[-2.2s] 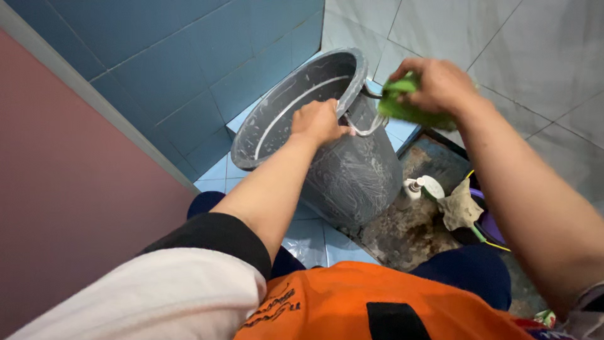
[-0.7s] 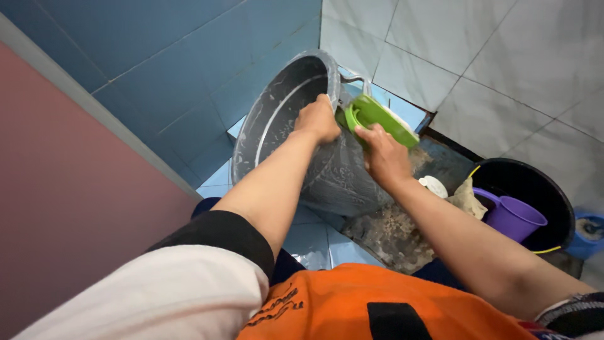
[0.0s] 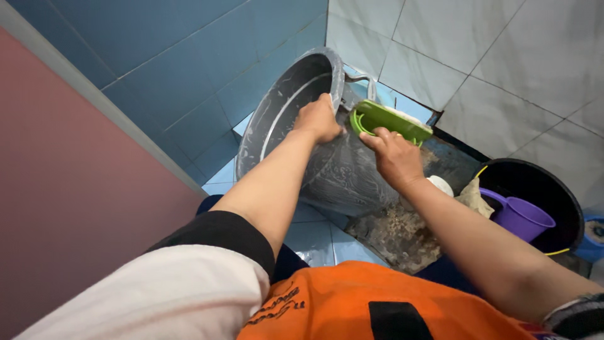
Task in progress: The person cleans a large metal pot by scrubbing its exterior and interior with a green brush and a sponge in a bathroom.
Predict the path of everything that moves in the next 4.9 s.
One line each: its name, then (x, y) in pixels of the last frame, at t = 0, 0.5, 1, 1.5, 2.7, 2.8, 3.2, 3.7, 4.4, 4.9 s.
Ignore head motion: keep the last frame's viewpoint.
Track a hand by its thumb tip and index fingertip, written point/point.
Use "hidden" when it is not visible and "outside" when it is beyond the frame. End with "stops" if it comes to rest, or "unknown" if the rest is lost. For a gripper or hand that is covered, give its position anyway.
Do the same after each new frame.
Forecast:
green scrub brush: (390, 124) (399, 106) (401, 108) (402, 117) (381, 111) (370, 129) (379, 116) (360, 75) (356, 90) (348, 85)
left hand: (343, 130)/(327, 106) (330, 133)/(313, 81) (344, 155)/(339, 83) (347, 150)/(339, 78) (343, 144)/(333, 78) (340, 142)/(324, 78) (347, 127)/(328, 79) (340, 112)/(323, 79) (328, 118)/(323, 79) (319, 124)/(313, 78)
right hand: (376, 146)/(363, 137) (412, 84)/(409, 87) (400, 84)/(389, 82) (409, 95)/(405, 102) (389, 86)/(400, 73) (376, 119)/(385, 100) (398, 103)/(395, 103) (362, 44)/(374, 32) (371, 71)/(369, 79) (361, 64)/(357, 73)

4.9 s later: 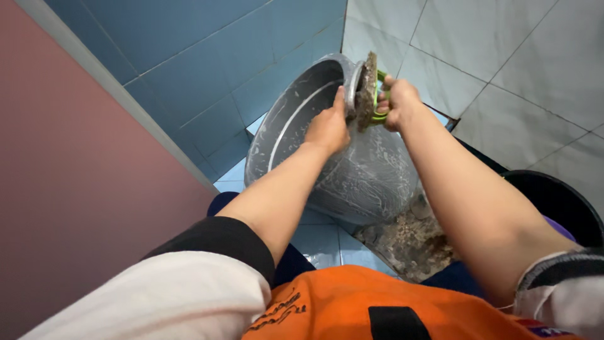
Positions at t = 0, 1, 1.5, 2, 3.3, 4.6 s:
green scrub brush: (371, 92) (387, 144) (386, 139) (366, 140) (352, 144) (347, 160)
left hand: (340, 131)/(336, 85) (352, 139)/(346, 83) (354, 137)/(351, 83) (370, 112)/(337, 99) (343, 109)/(329, 102) (339, 116)/(330, 101)
right hand: (386, 71)/(381, 80) (386, 148)/(405, 136) (388, 140)/(407, 133) (372, 122)/(386, 115) (367, 136)/(380, 134) (358, 159)/(377, 147)

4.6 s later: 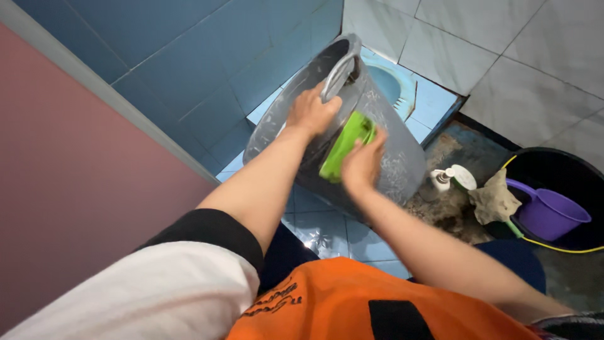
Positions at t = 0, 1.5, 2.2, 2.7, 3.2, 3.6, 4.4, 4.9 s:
large gray plastic bucket: (338, 135) (347, 138) (339, 136) (342, 133) (346, 134) (348, 136) (352, 132) (342, 135)
green scrub brush: (347, 144) (399, 96) (368, 138) (396, 149) (426, 164) (426, 176) (376, 208) (365, 123)
left hand: (336, 99)/(327, 84) (350, 108)/(341, 85) (329, 93)/(318, 80) (333, 89)/(321, 76) (330, 92)/(318, 78) (359, 99)/(352, 74) (338, 88)/(325, 79) (340, 94)/(330, 78)
right hand: (359, 143)/(378, 130) (418, 96)/(432, 90) (377, 145)/(399, 134) (408, 148)/(430, 146) (443, 146)/(452, 142) (441, 175)/(449, 177) (419, 183)/(430, 187) (373, 130)/(397, 118)

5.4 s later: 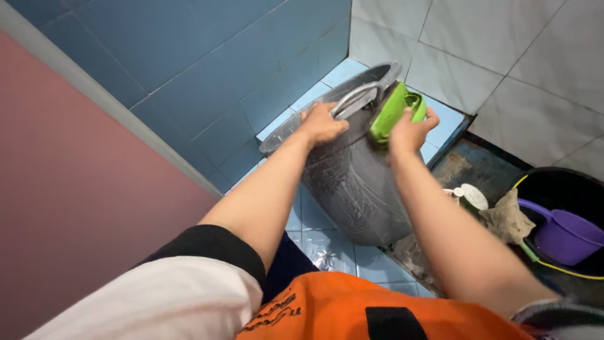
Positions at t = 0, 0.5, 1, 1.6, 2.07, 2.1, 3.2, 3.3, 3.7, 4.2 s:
green scrub brush: (395, 113) (373, 134) (376, 123) (377, 130) (373, 122) (370, 125) (392, 122) (379, 137) (427, 190) (422, 187)
left hand: (346, 126)/(346, 108) (343, 102)/(339, 102) (340, 111)/(352, 98) (332, 109)/(340, 100) (335, 112)/(345, 100) (334, 112)/(345, 100) (341, 117)/(356, 98) (340, 109)/(354, 92) (335, 108)/(352, 92) (331, 106)/(341, 92)
right hand: (409, 113)/(428, 113) (380, 132)/(402, 116) (383, 126)/(408, 116) (382, 129)/(400, 109) (378, 124)/(397, 104) (376, 124)/(396, 105) (404, 120)/(426, 118) (386, 142)/(412, 134) (444, 169)/(465, 170) (431, 185)/(451, 184)

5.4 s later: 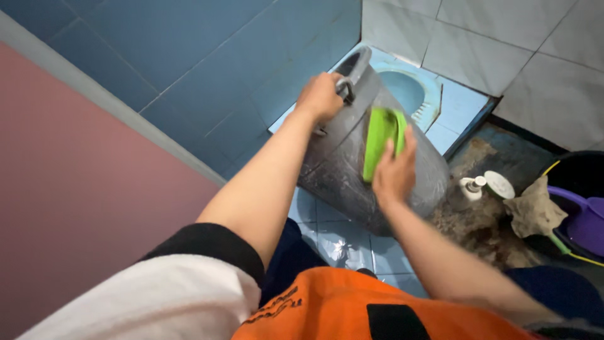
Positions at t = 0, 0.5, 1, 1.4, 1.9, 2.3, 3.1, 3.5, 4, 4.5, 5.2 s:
large gray plastic bucket: (364, 145) (362, 151) (366, 149) (377, 145) (356, 151) (357, 149) (357, 132) (352, 141) (350, 144) (359, 143) (355, 141)
green scrub brush: (383, 141) (433, 172) (410, 225) (448, 169) (383, 160) (387, 103) (390, 95) (398, 101) (391, 140) (410, 84) (380, 97)
left hand: (337, 100)/(346, 86) (336, 102)/(346, 90) (337, 100)/(348, 89) (331, 124)/(360, 100) (347, 82)/(327, 90) (358, 90)/(353, 106) (371, 96)/(349, 99) (364, 109)/(343, 109) (351, 77)/(352, 90) (352, 90)/(349, 105) (360, 83)/(354, 95)
right hand: (393, 145)/(413, 133) (447, 167)/(463, 165) (426, 215)/(444, 217) (471, 157)/(488, 160) (388, 159)/(411, 143) (400, 89)/(420, 83) (398, 88)/(421, 78) (408, 98)/(428, 88) (394, 139)/(417, 124) (417, 64)/(437, 52) (387, 94)/(392, 63)

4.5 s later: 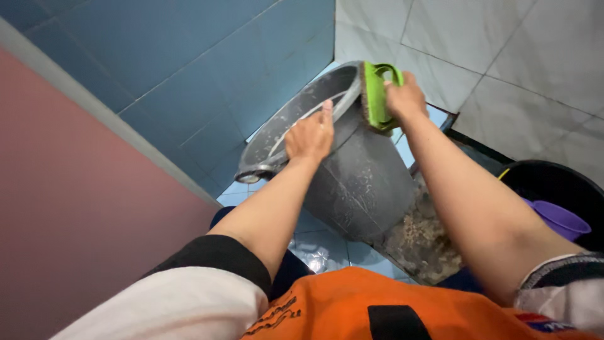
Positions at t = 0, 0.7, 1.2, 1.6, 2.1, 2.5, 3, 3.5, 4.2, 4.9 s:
large gray plastic bucket: (337, 153) (333, 151) (333, 148) (352, 150) (345, 147) (340, 152) (335, 152) (333, 147) (331, 145) (341, 145)
green scrub brush: (380, 96) (355, 109) (363, 97) (401, 87) (377, 94) (370, 124) (372, 110) (348, 139) (344, 143) (389, 103)
left hand: (329, 103)/(326, 117) (336, 96)/(330, 108) (339, 122)/(330, 108) (310, 138)/(318, 122) (303, 132)/(314, 119) (351, 101)/(336, 109) (325, 115)/(321, 128) (335, 105)/(329, 118) (331, 101)/(326, 118) (345, 136)/(327, 143)
right hand: (386, 79)/(403, 68) (361, 106)/(364, 78) (370, 89)/(373, 62) (404, 74)/(411, 48) (386, 96)/(398, 75) (382, 122)/(395, 116) (383, 97)/(388, 93) (352, 141)/(371, 130) (354, 135)/(363, 135) (399, 82)/(407, 92)

